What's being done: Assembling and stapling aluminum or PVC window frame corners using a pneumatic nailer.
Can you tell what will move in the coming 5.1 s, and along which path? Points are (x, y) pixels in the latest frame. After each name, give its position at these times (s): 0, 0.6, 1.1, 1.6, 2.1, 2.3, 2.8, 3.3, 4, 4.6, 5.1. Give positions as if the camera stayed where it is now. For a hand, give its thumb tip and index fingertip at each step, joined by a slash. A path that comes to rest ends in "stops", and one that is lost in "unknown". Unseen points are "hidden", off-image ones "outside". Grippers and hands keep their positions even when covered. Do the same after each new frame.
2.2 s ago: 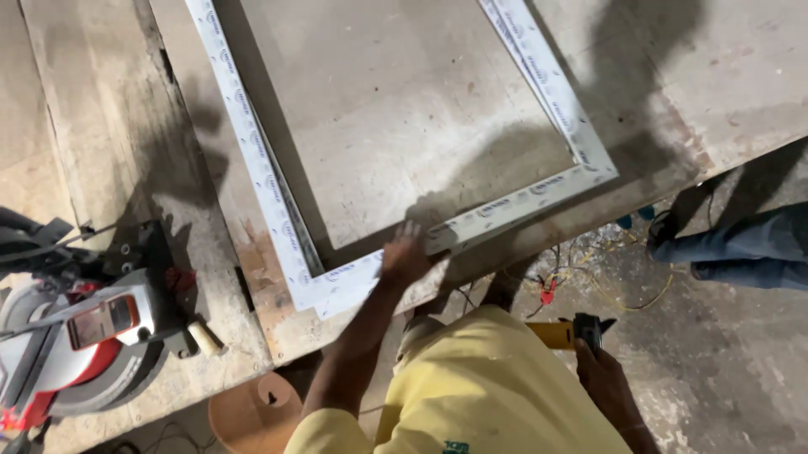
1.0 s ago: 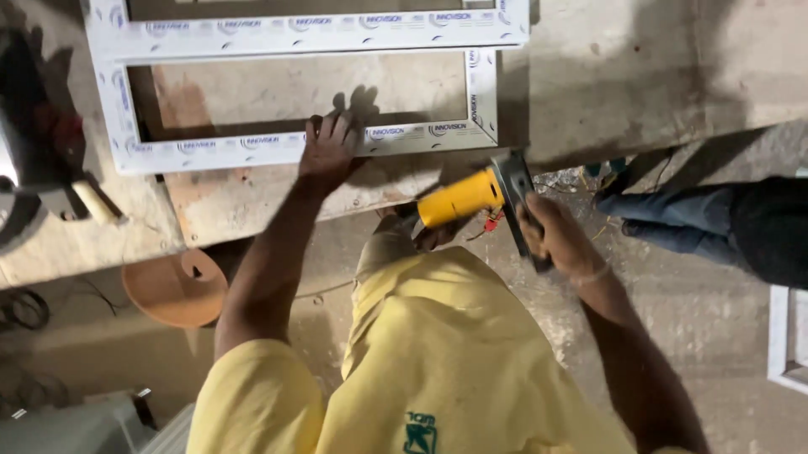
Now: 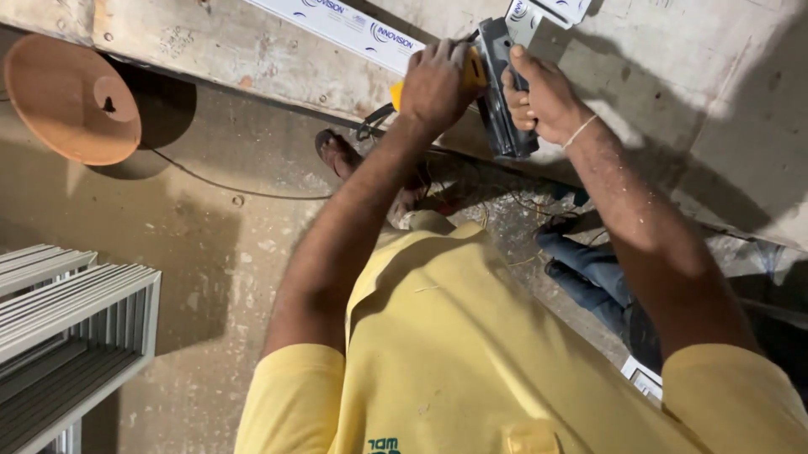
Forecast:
yellow and black power tool: (482, 86) (483, 96) (481, 95) (483, 80) (485, 94) (482, 86) (487, 93) (493, 106) (567, 266) (481, 314) (493, 270)
white window frame with printed film: (366, 38) (366, 38) (366, 38) (366, 38) (366, 38) (366, 38) (366, 38) (366, 38) (366, 38) (481, 126) (584, 168)
left hand: (482, 94)/(456, 45) (480, 132)/(480, 111) (475, 127)/(472, 78) (485, 80)/(462, 40) (486, 122)/(468, 74) (477, 94)/(459, 48) (482, 114)/(472, 66) (501, 151)/(483, 112) outside (220, 72)/(234, 58) (478, 173)/(473, 173)
right hand: (518, 47)/(510, 85) (513, 37)/(508, 75) (513, 41)/(505, 77) (516, 42)/(509, 80) (512, 45)/(507, 82) (512, 43)/(507, 82) (516, 44)/(512, 81) (512, 47)/(509, 86) (603, 268)/(595, 290) (502, 327)/(494, 342) (507, 289)/(490, 303)

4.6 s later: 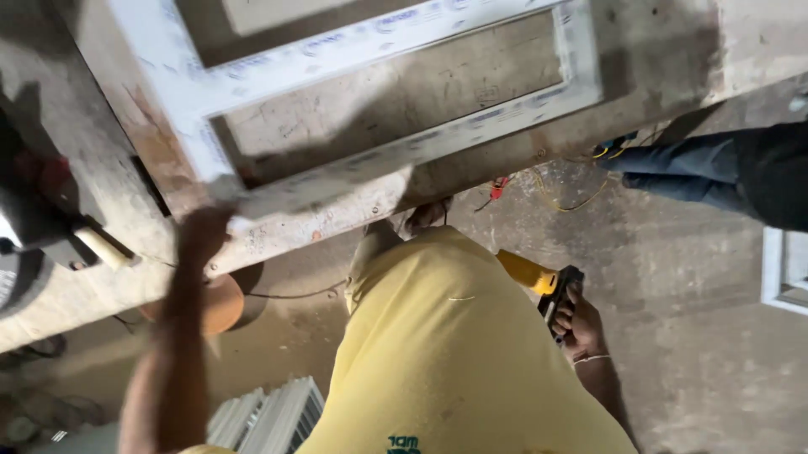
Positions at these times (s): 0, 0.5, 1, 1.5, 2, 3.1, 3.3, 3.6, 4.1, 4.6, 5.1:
yellow and black power tool: (545, 285) (506, 258) (462, 156) (460, 155) (455, 180) (453, 152) (450, 171) (449, 169) (447, 177) (451, 166) (372, 160)
white window frame with printed film: (417, 151) (526, 129) (523, 93) stops
left hand: (229, 229)/(232, 212) (447, 182)/(446, 182) (429, 137)/(417, 119) (457, 169)/(465, 123) (439, 222)/(449, 184) (452, 156)/(453, 125) (439, 196)/(446, 159) (435, 183)/(446, 150) (433, 221)/(441, 184) (447, 178)/(458, 157) (361, 154)/(346, 120)
right hand: (573, 287)/(573, 304) (529, 268)/(521, 288) (502, 154)/(482, 171) (499, 145)/(481, 168) (494, 146)/(474, 168) (490, 146)/(472, 171) (489, 147)/(472, 170) (487, 144)/(471, 168) (487, 142)/(472, 167) (497, 143)/(486, 160) (396, 153)/(395, 177)

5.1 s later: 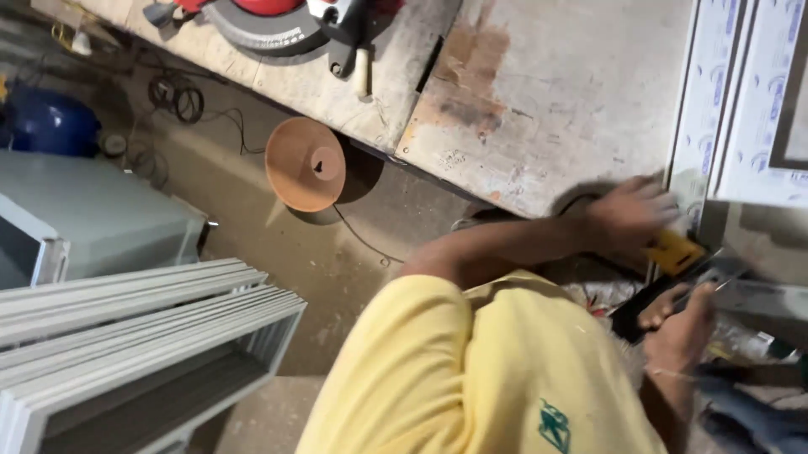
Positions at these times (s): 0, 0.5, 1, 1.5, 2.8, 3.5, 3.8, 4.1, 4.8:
yellow and black power tool: (677, 267) (640, 268) (633, 216) (641, 199) (630, 188) (604, 171) (627, 209) (671, 315) (705, 414)
left hand: (650, 247)/(671, 216) (427, 286)/(458, 291) (363, 139)/(360, 145) (367, 53)/(366, 54) (490, 160)/(482, 157) (435, 292)/(427, 288) (424, 248)/(422, 241) (661, 192)/(669, 171) (645, 354)/(666, 331)
right hand: (715, 287)/(679, 295) (682, 271)/(654, 285) (676, 212)/(660, 233) (688, 196)/(671, 218) (686, 182)/(663, 205) (647, 170)/(635, 180) (658, 213)/(654, 212) (710, 334)/(681, 339) (745, 452)/(720, 445)

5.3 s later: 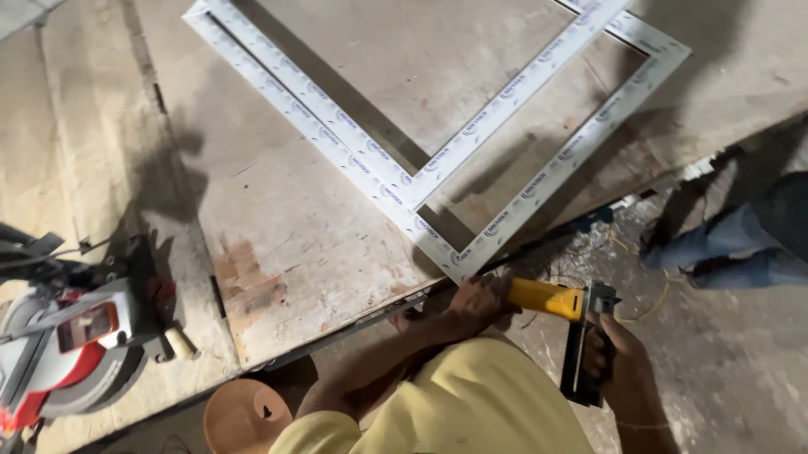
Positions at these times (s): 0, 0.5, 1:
yellow and black power tool: (571, 318) (515, 277) (277, 294)
left hand: (518, 310)/(506, 267) (476, 304)/(461, 258) (297, 319)/(274, 326)
right hand: (608, 317)/(587, 316) (530, 297)/(526, 301) (439, 282)/(445, 263)

